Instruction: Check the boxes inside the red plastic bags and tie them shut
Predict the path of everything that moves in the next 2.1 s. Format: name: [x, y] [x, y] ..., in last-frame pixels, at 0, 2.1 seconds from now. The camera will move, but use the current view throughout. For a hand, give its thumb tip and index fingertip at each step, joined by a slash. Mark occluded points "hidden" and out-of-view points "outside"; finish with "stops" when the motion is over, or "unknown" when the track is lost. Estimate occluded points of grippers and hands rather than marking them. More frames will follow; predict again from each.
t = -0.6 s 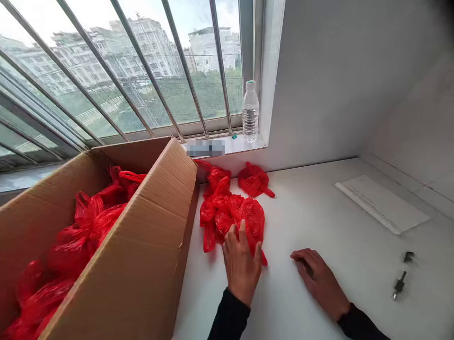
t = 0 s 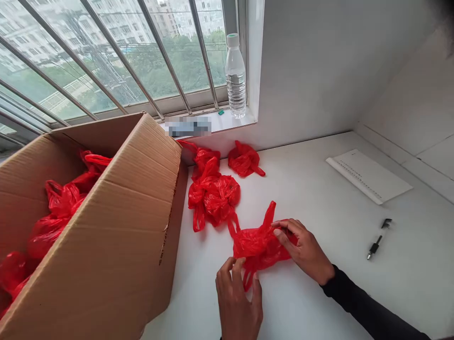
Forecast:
red plastic bag with small boxes: [260, 246] [257, 256]
left hand: [249, 273]/[244, 257] [230, 268]/[225, 267]

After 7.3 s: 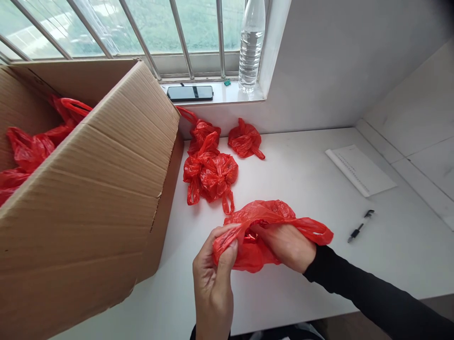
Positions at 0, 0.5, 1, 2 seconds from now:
left hand: [231, 240]/[238, 228] [230, 238]/[235, 228] [233, 240]/[238, 229] [228, 243]/[233, 237]

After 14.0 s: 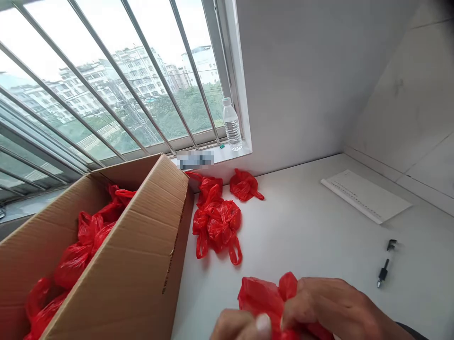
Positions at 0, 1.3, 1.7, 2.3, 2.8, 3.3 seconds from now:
red plastic bag with small boxes: hidden hidden hidden [256, 315] [280, 317] [277, 307]

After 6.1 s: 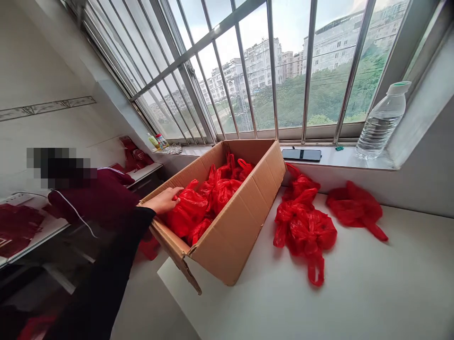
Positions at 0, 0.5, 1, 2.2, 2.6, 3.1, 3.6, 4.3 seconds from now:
red plastic bag with small boxes: [186, 212] [196, 207] [213, 199] stops
red plastic bag with small boxes: [312, 232] [312, 232] [312, 232] [318, 275] [338, 307] [345, 314] [360, 324] [352, 313]

